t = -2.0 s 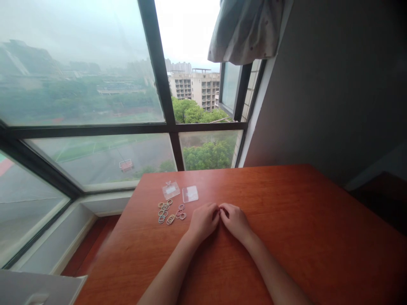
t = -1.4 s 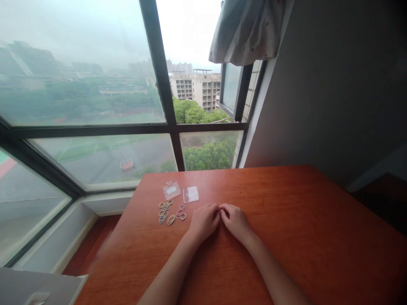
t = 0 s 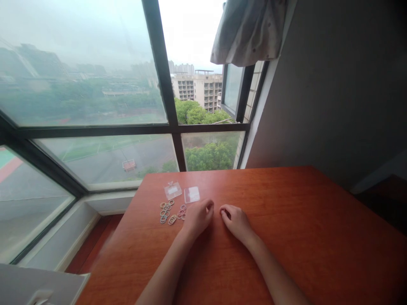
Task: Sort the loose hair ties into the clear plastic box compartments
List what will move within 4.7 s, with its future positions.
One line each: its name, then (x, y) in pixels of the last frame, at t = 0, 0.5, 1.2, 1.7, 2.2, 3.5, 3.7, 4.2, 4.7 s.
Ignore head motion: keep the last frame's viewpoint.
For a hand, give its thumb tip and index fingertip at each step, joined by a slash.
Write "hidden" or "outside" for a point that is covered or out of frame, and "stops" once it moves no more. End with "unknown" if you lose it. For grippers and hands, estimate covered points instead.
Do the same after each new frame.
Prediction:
clear plastic compartment box: (173, 191) (174, 191) (215, 201) (214, 203) (212, 202) stops
clear plastic lid with white label: (192, 195) (192, 195) (229, 196) (231, 201) (227, 202) stops
bunch of colorful hair ties: (172, 213) (174, 216) (189, 221) (201, 225) (202, 226) (212, 226) (215, 226) (217, 228) (217, 229)
left hand: (209, 207)/(211, 208) (172, 193)/(172, 191) (212, 210)/(214, 209) (204, 212)/(206, 199) (203, 211)/(203, 210) (210, 231)/(210, 225) (216, 232)/(218, 224) (207, 233)/(209, 226) (210, 238)/(209, 227)
right hand: (224, 212)/(219, 213) (224, 212)/(219, 214) (231, 207)/(229, 198) (234, 209)/(233, 209) (229, 210)/(227, 210) (221, 225)/(216, 217) (222, 228)/(219, 224) (223, 222)/(220, 221) (228, 234)/(222, 228)

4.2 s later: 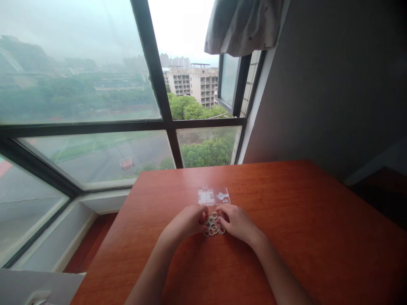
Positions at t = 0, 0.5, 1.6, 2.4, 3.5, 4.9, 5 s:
left hand: (203, 229)/(205, 223) (207, 234)/(206, 223) (204, 227)/(206, 221) (204, 208)/(205, 210) (201, 199)/(202, 202) (200, 197)/(202, 198) (206, 199)/(207, 202)
right hand: (220, 218)/(217, 217) (225, 230)/(219, 224) (217, 215)/(215, 214) (217, 218)/(213, 217) (218, 209)/(216, 209) (215, 212)/(215, 214) (217, 207)/(216, 208)

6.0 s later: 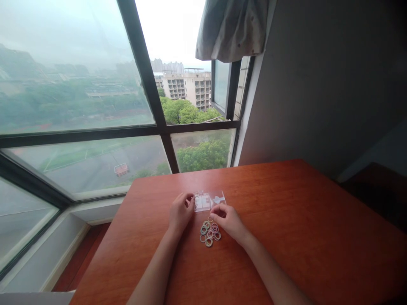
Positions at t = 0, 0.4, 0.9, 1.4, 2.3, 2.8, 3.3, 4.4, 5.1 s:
left hand: (194, 198)/(195, 199) (194, 199)/(195, 199) (194, 199)/(195, 200) (194, 199)/(196, 200) (202, 205)/(204, 206) (201, 202)/(201, 205) (195, 197)/(195, 196) (194, 199)/(195, 198) (208, 208)/(209, 211)
right hand: (211, 215)/(211, 216) (209, 224)/(208, 224) (210, 228)/(206, 229) (208, 229)/(206, 228) (211, 213)/(211, 215) (214, 211)/(213, 212) (213, 219)/(211, 221) (211, 221)/(210, 222) (214, 210)/(214, 211)

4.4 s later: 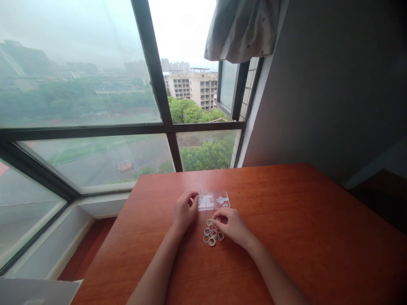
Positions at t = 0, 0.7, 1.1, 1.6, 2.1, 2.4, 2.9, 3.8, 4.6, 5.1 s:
green hair tie: (207, 231) (207, 231) (207, 231) (207, 231) (208, 231) (211, 223) (214, 209) (201, 198) hidden hidden
green hair tie: hidden hidden hidden hidden hidden (207, 230) (207, 230) (207, 230) (208, 230) (215, 208)
left hand: (198, 198)/(199, 197) (212, 208)/(212, 211) (198, 196)/(198, 196) (197, 197)/(199, 196) (197, 197)/(199, 196) (199, 198)/(200, 198) (213, 210)/(214, 212) (196, 197)/(197, 197) (196, 197)/(198, 197) (212, 209)/(214, 210)
right hand: (214, 221)/(214, 222) (218, 210)/(218, 211) (216, 215)/(216, 216) (211, 227)/(209, 226) (210, 232)/(207, 232) (212, 223)/(210, 224) (217, 210)/(216, 210) (213, 222)/(211, 222) (211, 230)/(209, 230) (218, 210)/(217, 212)

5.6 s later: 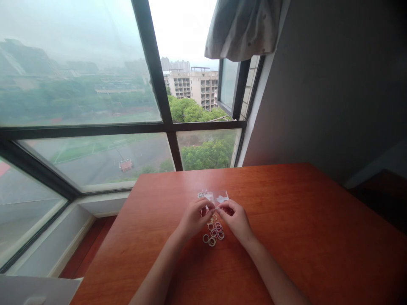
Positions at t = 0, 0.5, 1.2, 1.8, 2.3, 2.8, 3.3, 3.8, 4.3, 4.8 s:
green hair tie: (215, 209) (203, 195) (201, 196) hidden hidden hidden hidden hidden hidden hidden
pale blue hair tie: (206, 239) (206, 239) (206, 239) (206, 238) (207, 235) (216, 210) (215, 209) (200, 197) hidden hidden
left hand: (213, 210)/(214, 212) (201, 195)/(201, 196) (194, 194)/(194, 195) (194, 195)/(195, 197) (195, 196)/(195, 198) (206, 202)/(207, 204) (214, 212)/(215, 214) (198, 198)/(199, 199) stops
right hand: (218, 209)/(217, 210) (217, 213)/(215, 213) (212, 229)/(208, 227) (209, 237)/(207, 236) (210, 232)/(210, 234) (218, 210)/(219, 214) (219, 210)/(219, 214) (223, 212)/(221, 215) (223, 215)/(220, 218) (223, 225)/(220, 225)

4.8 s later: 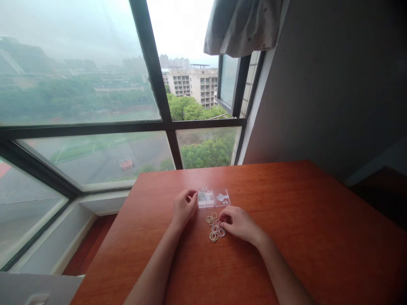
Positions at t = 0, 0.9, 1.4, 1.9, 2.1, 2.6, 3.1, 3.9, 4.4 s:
pink hair tie: (218, 223) (217, 207) (204, 197) (202, 199) hidden hidden hidden hidden hidden
pink hair tie: hidden hidden hidden hidden (214, 230) (214, 230) (214, 231) (216, 211) (216, 208)
left hand: (197, 194)/(197, 196) (212, 205)/(213, 207) (203, 199)/(204, 200) (198, 198)/(199, 199) (197, 198)/(198, 199) (199, 199)/(200, 200) (199, 199)/(201, 200) (211, 207)/(212, 209) (215, 211)/(215, 214)
right hand: (223, 223)/(220, 224) (221, 207)/(222, 209) (222, 207)/(222, 208) (222, 208)/(222, 209) (222, 209)/(222, 210) (220, 223)/(218, 223) (217, 233)/(216, 231) (219, 212)/(219, 215) (219, 209)/(220, 213)

